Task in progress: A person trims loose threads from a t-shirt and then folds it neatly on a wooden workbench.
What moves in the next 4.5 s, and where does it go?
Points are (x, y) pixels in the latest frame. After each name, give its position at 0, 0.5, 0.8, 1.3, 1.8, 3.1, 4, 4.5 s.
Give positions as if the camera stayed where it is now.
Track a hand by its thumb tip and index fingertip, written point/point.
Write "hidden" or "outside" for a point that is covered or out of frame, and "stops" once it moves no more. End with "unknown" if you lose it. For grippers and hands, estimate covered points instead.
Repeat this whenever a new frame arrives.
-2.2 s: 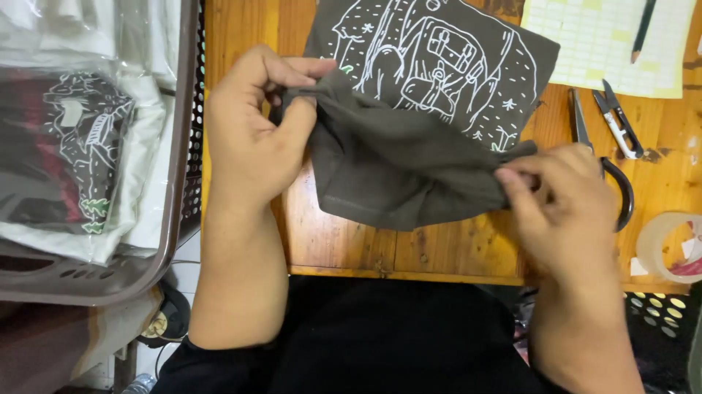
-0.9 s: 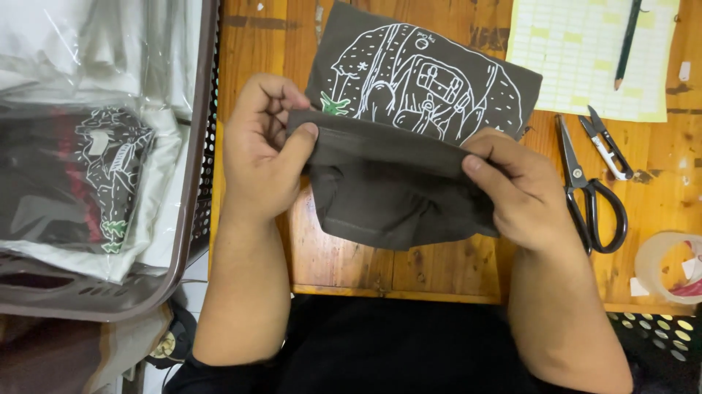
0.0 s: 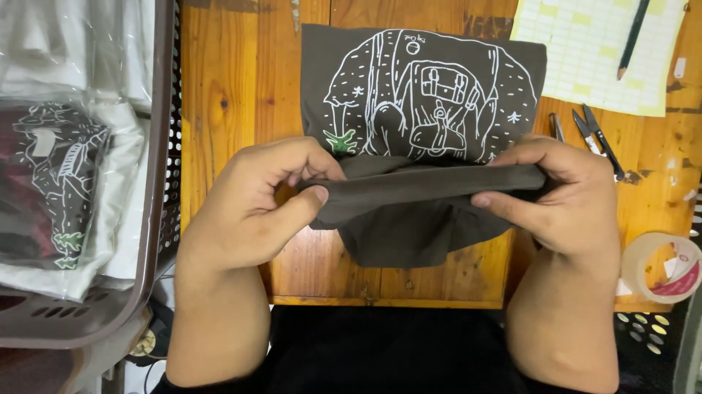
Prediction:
dark gray printed t-shirt: (419, 148) (427, 153) (431, 136) (424, 153) (422, 153) (428, 133) (432, 135) (437, 136)
left hand: (322, 189)/(339, 192) (338, 190)/(354, 182) (366, 191)/(374, 201) (340, 187)/(358, 162) (340, 164)/(364, 139) (382, 211)/(408, 159) (382, 208)/(412, 164) (392, 194)/(414, 157)
right hand: (474, 201)/(493, 170) (501, 143)/(507, 132) (403, 213)/(391, 152) (481, 131)/(475, 153) (486, 124)/(478, 141) (400, 213)/(411, 197) (428, 202)/(435, 200) (417, 196)/(422, 193)

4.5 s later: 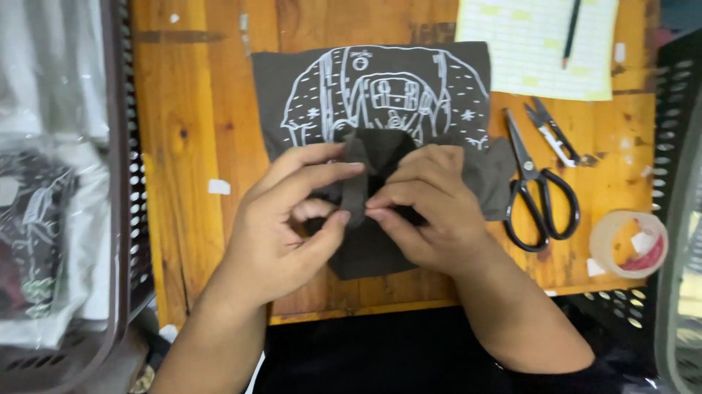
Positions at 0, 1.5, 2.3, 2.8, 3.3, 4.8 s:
small black and white thread snips: (552, 134) (528, 138) (390, 219) stops
left hand: (342, 208)/(358, 171) (331, 201)/(338, 187) (337, 205)/(327, 178) (344, 208)/(334, 181) (345, 213)/(339, 183) (347, 217)/(342, 182)
right hand: (368, 207)/(373, 204) (520, 167)/(530, 132) (374, 229)/(382, 196) stops

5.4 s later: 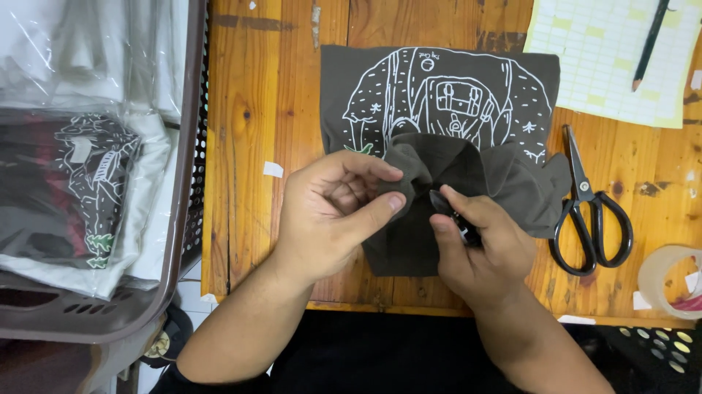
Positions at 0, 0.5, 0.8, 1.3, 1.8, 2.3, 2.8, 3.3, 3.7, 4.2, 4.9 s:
small black and white thread snips: (451, 213) (441, 219) (441, 219) (439, 220) (440, 219) (440, 221) (539, 210) (547, 196) (538, 218) (456, 228) (464, 256)
left hand: (402, 198)/(395, 179) (401, 196)/(401, 175) (402, 199)/(404, 179) (401, 201)/(404, 183) (403, 201)/(406, 181) (404, 204)/(407, 181) (375, 179)/(376, 135) (366, 173)/(339, 98) (387, 188)/(344, 93) (385, 195)/(348, 122) (412, 245)/(390, 190)
right hand: (437, 216)/(448, 193) (424, 222)/(438, 200) (420, 223)/(437, 200) (420, 224)/(435, 201) (421, 222)/(435, 198) (421, 223)/(434, 202) (472, 188)/(521, 162) (512, 175)/(518, 176) (492, 192)/(507, 189) (408, 229)/(421, 213) (417, 254)/(429, 242)

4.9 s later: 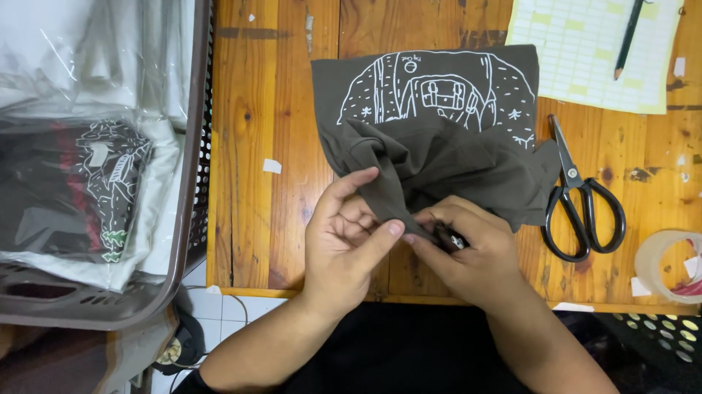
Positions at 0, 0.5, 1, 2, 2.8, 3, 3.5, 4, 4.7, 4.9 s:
dark gray printed t-shirt: (430, 144) (429, 146) (428, 147) (427, 145) (426, 143) (426, 144) (426, 144) (425, 143) (431, 126) (444, 146)
small black and white thread snips: (450, 235) (459, 227) (450, 231) (441, 228) (441, 225) (443, 226) (446, 226) (479, 222) (560, 195) (555, 199)
left hand: (398, 224)/(377, 174) (395, 224)/(367, 178) (384, 218)/(356, 178) (391, 215)/(362, 180) (397, 216)/(361, 168) (400, 218)/(360, 168) (402, 220)/(363, 168) (371, 200)/(349, 169) (472, 175)/(490, 129) (450, 147)/(445, 144)
right hand: (406, 236)/(416, 224) (448, 230)/(441, 202) (433, 234)/(435, 205) (422, 234)/(432, 211) (418, 231)/(427, 204) (420, 229)/(429, 207) (424, 233)/(436, 208) (460, 222)/(467, 192) (520, 183)/(550, 168) (512, 195)/(528, 175)

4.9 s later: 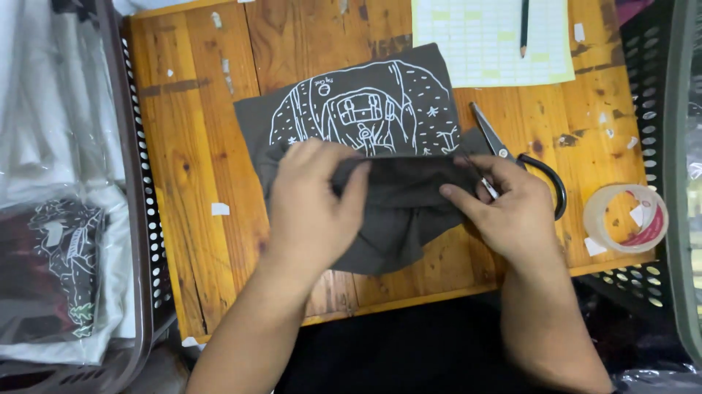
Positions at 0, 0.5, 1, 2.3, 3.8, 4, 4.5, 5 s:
dark gray printed t-shirt: (367, 159) (355, 160) (355, 152) (342, 162) (341, 158) (342, 159) (339, 156) (339, 153)
small black and white thread snips: (487, 184) (517, 175) (495, 174) (514, 164) (502, 171) (500, 178) (460, 188) (440, 186)
left hand: (361, 164)/(359, 161) (237, 125)/(236, 129) (422, 196)/(412, 150) (363, 179)/(375, 179) (375, 179)/(383, 162) (380, 179)/(375, 158) (379, 182)/(378, 162) (385, 187)/(388, 160)
right hand: (447, 188)/(459, 166) (476, 168)/(486, 171) (471, 179)/(490, 177) (442, 172)/(490, 187) (458, 140)/(487, 180) (454, 163)/(487, 184) (451, 187)/(442, 164) (431, 188)/(432, 152)

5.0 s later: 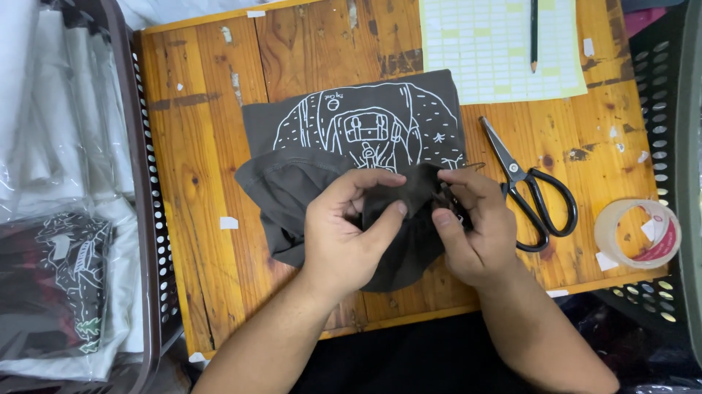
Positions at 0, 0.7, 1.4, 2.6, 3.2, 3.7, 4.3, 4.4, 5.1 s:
dark gray printed t-shirt: (353, 171) (356, 168) (358, 172) (367, 202) (361, 197) (358, 195) (348, 157) (347, 155) (345, 148)
small black and white thread snips: (455, 206) (455, 215) (461, 214) (561, 148) (566, 164) stops
left hand: (399, 205)/(402, 179) (385, 205)/(395, 182) (391, 208)/(408, 182) (361, 361)/(355, 292) (307, 221)/(280, 158) (409, 293)/(400, 234) (407, 319)/(396, 259) (402, 314)/(393, 252) (311, 171)/(302, 126)
right hand: (445, 207)/(446, 170) (438, 214)/(453, 178) (438, 208)/(449, 194) (494, 191)/(494, 168) (536, 251)/(555, 283) (373, 213)/(350, 150) (341, 17)/(356, 2) (332, 18)/(343, 3) (371, 118)/(366, 78)

